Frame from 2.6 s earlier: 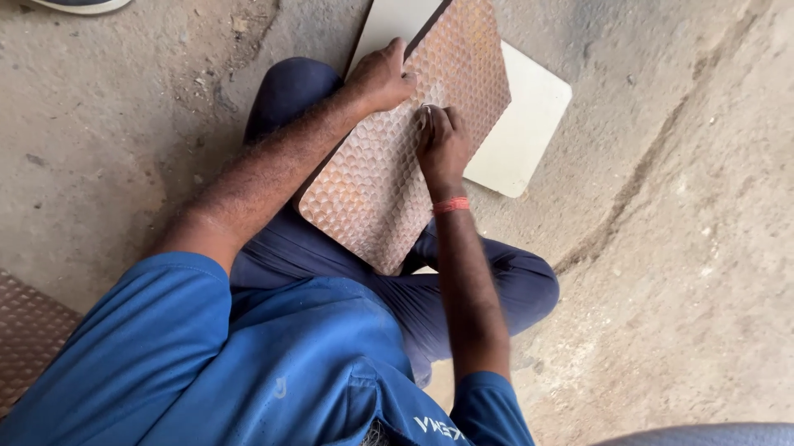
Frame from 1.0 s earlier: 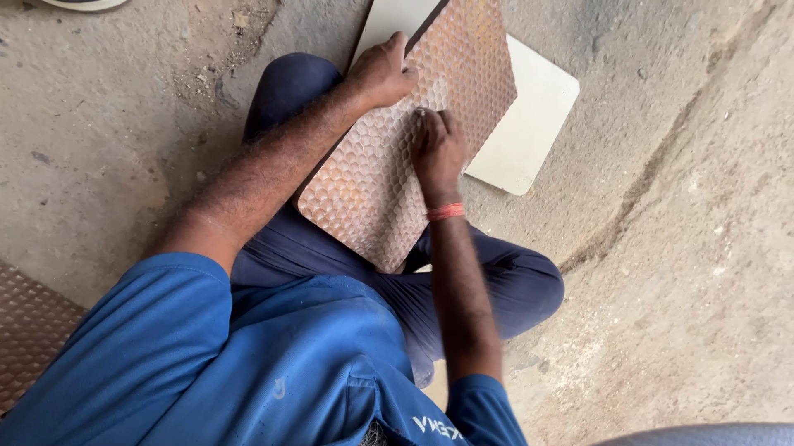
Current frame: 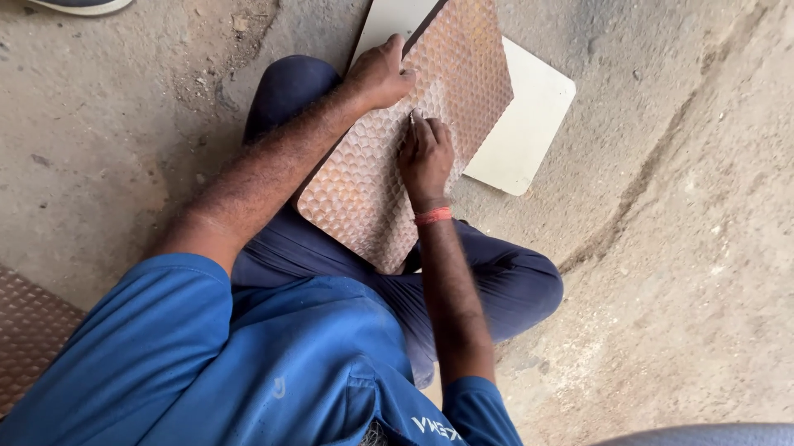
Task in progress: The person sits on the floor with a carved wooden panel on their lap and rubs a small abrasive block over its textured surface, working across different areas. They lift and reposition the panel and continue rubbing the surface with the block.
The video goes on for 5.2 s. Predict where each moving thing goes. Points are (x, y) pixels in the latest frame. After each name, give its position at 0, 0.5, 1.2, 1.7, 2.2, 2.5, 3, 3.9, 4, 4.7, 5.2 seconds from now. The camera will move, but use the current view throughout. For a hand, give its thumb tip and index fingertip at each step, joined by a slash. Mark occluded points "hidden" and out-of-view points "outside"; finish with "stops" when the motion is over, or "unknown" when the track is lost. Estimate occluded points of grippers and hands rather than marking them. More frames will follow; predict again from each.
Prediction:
small folded abrasive pad: (413, 118) (414, 123) (411, 117) (413, 115) (414, 114) (427, 118) (427, 116) (425, 118) (445, 123) (435, 129) (468, 187)
left hand: (415, 74)/(397, 42) (410, 72)/(392, 47) (407, 71)/(388, 38) (410, 72)/(390, 38) (408, 70)/(389, 36) (407, 70)/(389, 38) (408, 69)/(388, 35) (409, 69)/(390, 39) (408, 69)/(390, 39) (404, 69)/(388, 39) (397, 108)/(397, 13)
right hand: (415, 131)/(417, 112) (415, 131)/(414, 115) (417, 125)/(415, 123) (417, 119)/(417, 113) (417, 116)/(418, 113) (413, 110)/(410, 111) (412, 111)/(409, 111) (421, 114)/(421, 113) (431, 122)/(428, 122) (436, 133)/(431, 128) (460, 180)/(457, 179)

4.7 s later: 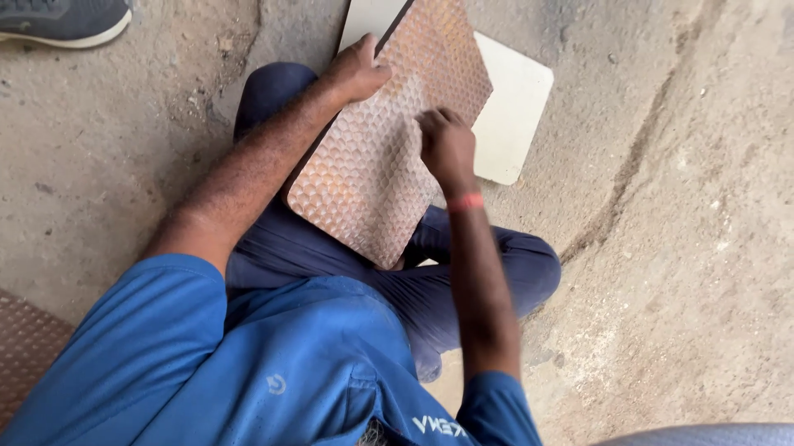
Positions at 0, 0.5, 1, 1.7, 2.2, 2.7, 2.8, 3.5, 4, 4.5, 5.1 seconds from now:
carved honeycomb wooden panel: (395, 133) (387, 129) (381, 127) (489, 183) (547, 271) (553, 277) (549, 276) (587, 270) (556, 266) stops
small folded abrasive pad: (424, 120) (463, 176) (436, 176) (557, 253) (563, 350) (603, 364) (584, 328) (554, 288) (513, 222) (524, 247) (525, 250)
left hand: (391, 66)/(373, 38) (387, 104)/(379, 10) (371, 92)/(366, 5) (441, 142)/(427, 68) (502, 232)/(514, 181) (503, 236)/(517, 187) (500, 236)/(514, 187) (546, 310)/(547, 275) (526, 212)/(527, 203) (538, 232)/(541, 226) (543, 234)/(549, 226)
right hand: (426, 125)/(421, 120) (454, 170)/(451, 169) (442, 163)/(434, 160) (564, 245)/(552, 253) (570, 349)/(570, 336) (600, 352)/(602, 345) (584, 325)/(586, 318) (568, 315)/(548, 285) (547, 303)/(588, 314) stops

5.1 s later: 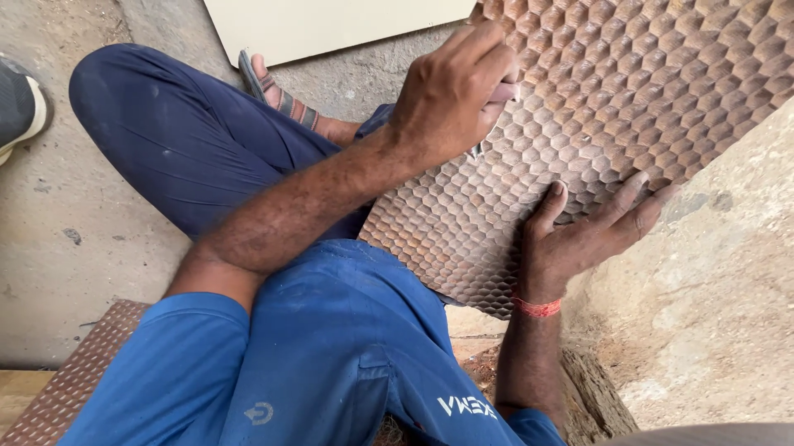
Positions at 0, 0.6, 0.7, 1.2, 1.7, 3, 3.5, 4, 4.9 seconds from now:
carved honeycomb wooden panel: (558, 131) (556, 131) (557, 128) (529, 141) (510, 158) (544, 140) (550, 136) (554, 140) (558, 135)
small folded abrasive pad: (486, 130) (481, 128) (487, 126) (470, 121) (469, 119) (482, 127) (489, 122) (467, 141) (502, 137)
left hand: (509, 90)/(498, 78) (499, 94)/(494, 67) (502, 93)/(495, 69) (485, 86)/(480, 76) (485, 89)/(477, 77) (498, 96)/(490, 75) (498, 91)/(495, 79) (475, 126)/(476, 119) (504, 146)/(497, 113)
right hand: (563, 183)/(644, 174) (555, 185)/(636, 178) (553, 185)/(635, 180) (540, 186)/(620, 178) (539, 186)/(614, 177) (544, 186)/(614, 178) (549, 189)/(619, 182) (550, 188)/(623, 180) (556, 185)/(627, 177)

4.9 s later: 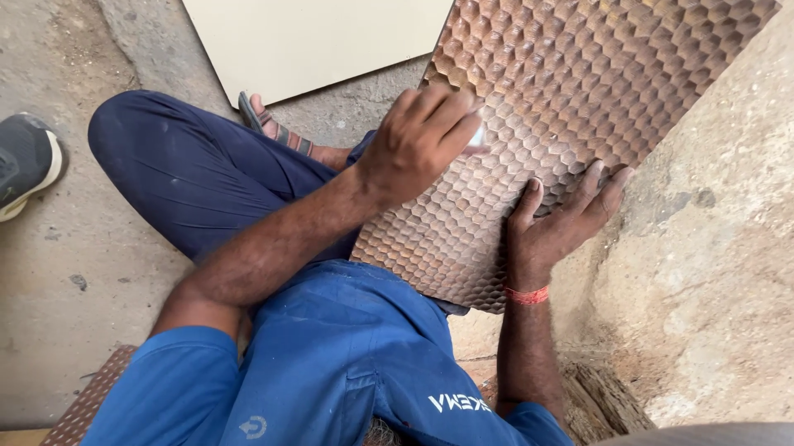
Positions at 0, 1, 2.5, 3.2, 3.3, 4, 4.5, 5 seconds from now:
small folded abrasive pad: (475, 136) (470, 139) (474, 134) (492, 118) (498, 115) (500, 118) (504, 115) (482, 123)
left hand: (479, 144)/(468, 114) (471, 133)/(460, 112) (475, 134)/(463, 111) (494, 123)/(481, 94) (493, 123)/(479, 93) (498, 125)/(484, 92) (499, 124)/(485, 93) (489, 128)/(473, 96)

